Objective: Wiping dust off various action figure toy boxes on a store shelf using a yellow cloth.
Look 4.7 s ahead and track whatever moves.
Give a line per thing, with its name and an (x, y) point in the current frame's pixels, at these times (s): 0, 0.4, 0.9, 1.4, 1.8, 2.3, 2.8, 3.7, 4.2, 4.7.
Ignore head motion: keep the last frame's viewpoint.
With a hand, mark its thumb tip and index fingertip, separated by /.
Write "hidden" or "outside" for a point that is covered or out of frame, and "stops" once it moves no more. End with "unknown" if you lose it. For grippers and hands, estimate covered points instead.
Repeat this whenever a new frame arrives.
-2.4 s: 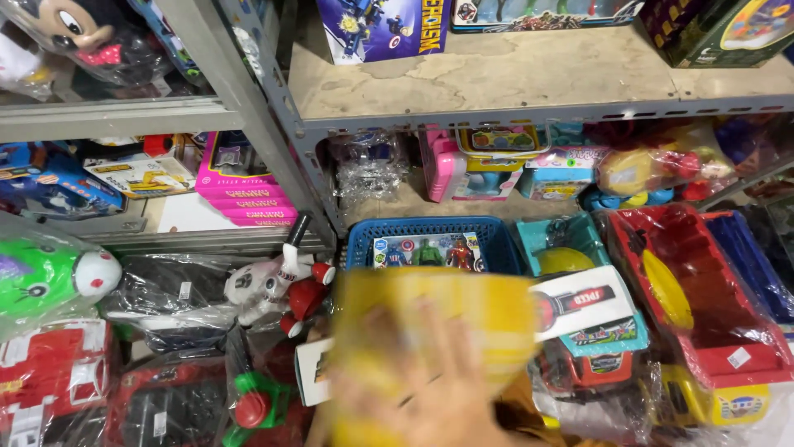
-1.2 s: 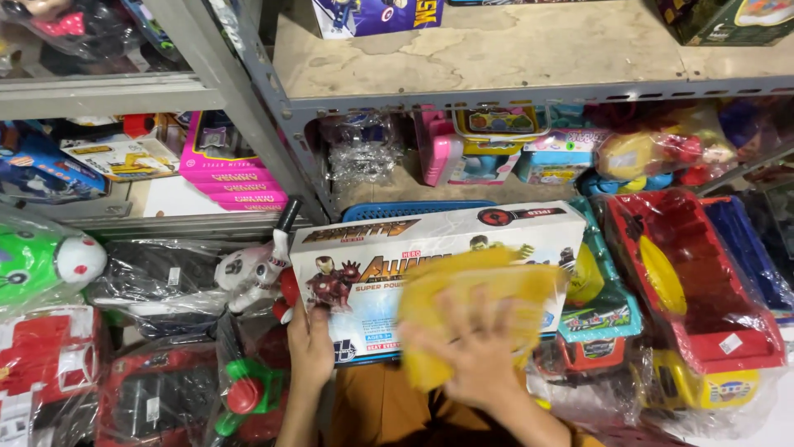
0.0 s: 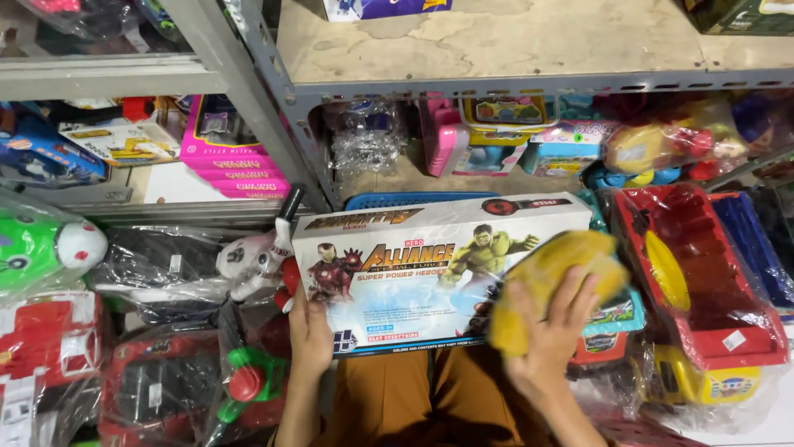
yellow checked cloth: (555, 286) (494, 300) (476, 238) (392, 290) (420, 338) (550, 279) (485, 273) (392, 269) (408, 339) (504, 328)
left hand: (312, 303)/(319, 269) (310, 298)/(318, 265) (295, 299)/(318, 275) (272, 308)/(314, 276) (285, 302)/(319, 276) (293, 305)/(321, 275) (293, 299)/(319, 276) (265, 317)/(309, 273) (290, 304)/(318, 270) (302, 295)/(327, 283)
right hand: (484, 338)/(493, 290) (453, 338)/(436, 300) (399, 307)/(378, 258) (372, 353)/(324, 316) (407, 377)/(368, 342) (473, 318)/(477, 276) (457, 313)/(432, 275) (387, 333)/(333, 295) (406, 402)/(352, 363) (463, 373)/(442, 328)

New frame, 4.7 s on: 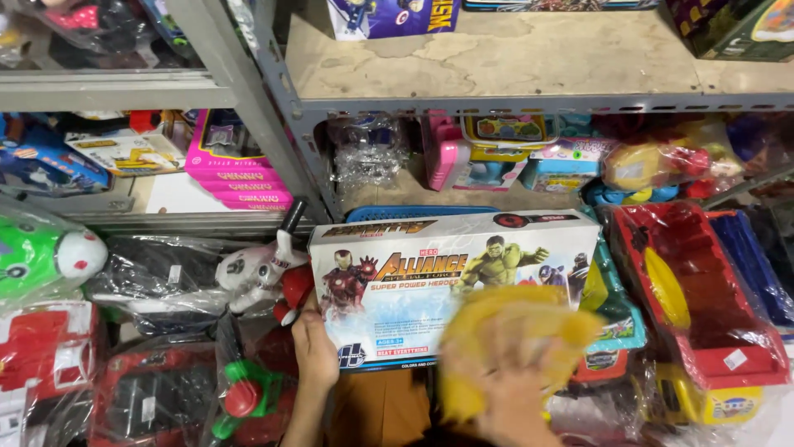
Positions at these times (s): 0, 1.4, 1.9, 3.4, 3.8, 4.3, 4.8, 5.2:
yellow checked cloth: (511, 348) (385, 289) (407, 273) (575, 283) (555, 270) (394, 296) (552, 241) (553, 304)
left hand: (309, 310)/(334, 298) (279, 321)/(317, 287) (278, 320)/(319, 285) (294, 318)/(325, 287) (298, 310)/(327, 284) (296, 315)/(331, 287) (301, 314)/(328, 284) (309, 309)/(335, 284)
right hand: (469, 393)/(449, 347) (398, 358)/(328, 335) (385, 341)/(346, 295) (514, 313)/(526, 267) (489, 298)/(493, 255) (403, 364)/(338, 332) (458, 283)/(469, 223) (492, 346)/(485, 297)

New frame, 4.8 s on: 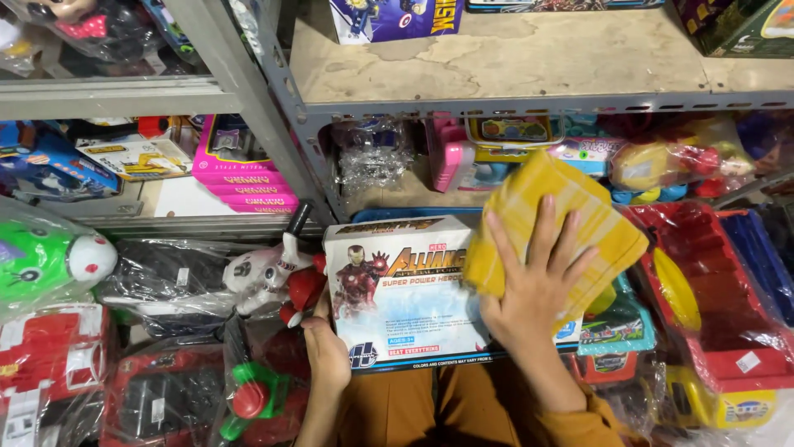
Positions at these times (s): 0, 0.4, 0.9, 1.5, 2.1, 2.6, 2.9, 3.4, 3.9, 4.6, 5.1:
yellow checked cloth: (555, 236) (557, 300) (482, 350) (460, 268) (498, 332) (481, 320) (533, 253) (569, 273) (472, 322) (398, 268) (492, 326)
left hand: (305, 314)/(331, 283) (313, 308)/(339, 283) (316, 309)/(340, 282) (308, 317)/(337, 277) (317, 304)/(341, 277) (315, 305)/(339, 281) (311, 310)/(334, 279) (308, 309)/(331, 286) (315, 304)/(339, 275) (305, 315)/(336, 274) (317, 301)/(334, 275)
right hand: (461, 280)/(471, 220) (497, 342)/(489, 294) (468, 386)/(437, 347) (411, 325)/(387, 279) (471, 379)/(442, 337) (420, 373)/(397, 327) (455, 296)/(469, 238) (510, 302)/(523, 247) (456, 363)/(421, 327) (386, 323)/(350, 273) (468, 368)/(438, 327)

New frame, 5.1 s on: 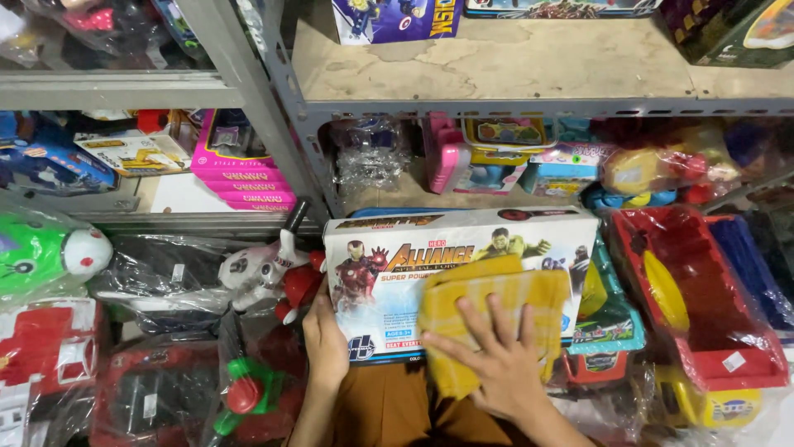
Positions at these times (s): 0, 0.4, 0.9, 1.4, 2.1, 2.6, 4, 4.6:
yellow checked cloth: (491, 323) (476, 334) (481, 266) (620, 288) (637, 130) (629, 133) (593, 188) (538, 308)
white Alliance action figure box: (457, 288) (454, 286) (453, 283) (446, 263) (500, 246) (488, 257) (475, 254) (453, 251)
left hand: (320, 296)/(337, 271) (320, 295)/(338, 272) (318, 298)/(337, 275) (342, 307)/(344, 285) (438, 332)/(395, 266) (427, 333)/(387, 275) (424, 329)/(382, 274) (419, 326)/(375, 270)
right hand: (467, 364)/(439, 323) (442, 384)/(412, 342) (430, 319)/(410, 268) (626, 301)/(599, 273) (620, 190)/(641, 155) (594, 219)/(612, 198) (557, 261)/(572, 239) (515, 333)/(535, 302)

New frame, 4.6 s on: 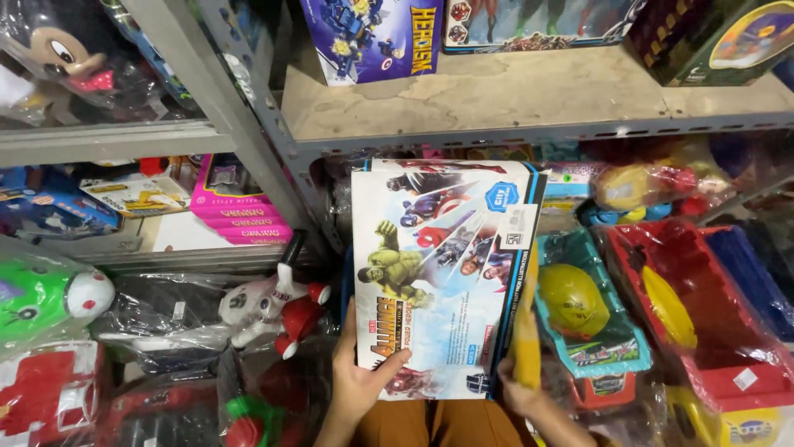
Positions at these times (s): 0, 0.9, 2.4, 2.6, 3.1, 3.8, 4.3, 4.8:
yellow checked cloth: (528, 329) (584, 189) (597, 331) (600, 307) stops
white Alliance action figure box: (440, 276) (479, 287) (474, 197) (531, 141) (559, 9) (558, 4) (566, 0) outside
left hand: (407, 352)/(363, 298) (412, 360)/(373, 302) (362, 172)/(339, 135) (390, 93)/(365, 50) outside (475, 66)/outside (466, 60)/outside (466, 52)/outside
right hand: (509, 355)/(527, 322) (562, 242)/(597, 206) (622, 326)/(635, 320) (646, 251)/(645, 237) (621, 73)/(660, 24) (614, 70)/(657, 44) (613, 71)/(672, 25) (614, 56)/(663, 14)

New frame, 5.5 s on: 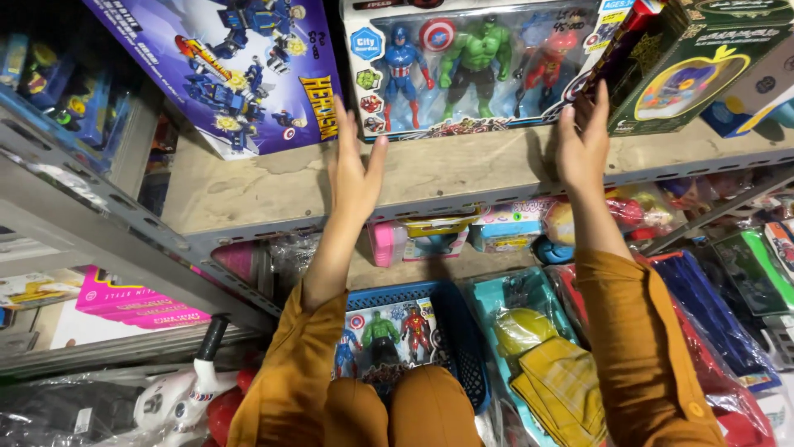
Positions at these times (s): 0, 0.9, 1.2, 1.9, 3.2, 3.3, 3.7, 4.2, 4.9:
yellow checked cloth: (561, 387) (561, 387) (561, 387) (561, 387) (582, 375) (612, 362) outside (489, 420) (491, 391)
white Alliance action figure box: (383, 339) (383, 339) (382, 363) (362, 334) outside outside outside outside outside
left hand: (383, 140)/(334, 98) (325, 376)/(319, 379) (333, 388)/(337, 393) (280, 350)/(287, 353) outside outside outside outside outside
right hand: (565, 109)/(604, 79) (454, 354)/(444, 361) (447, 367)/(446, 364) (486, 343)/(481, 354) (573, 365)/(592, 366) (604, 361)/(617, 363) outside outside/(396, 419) (446, 425)/(406, 383)

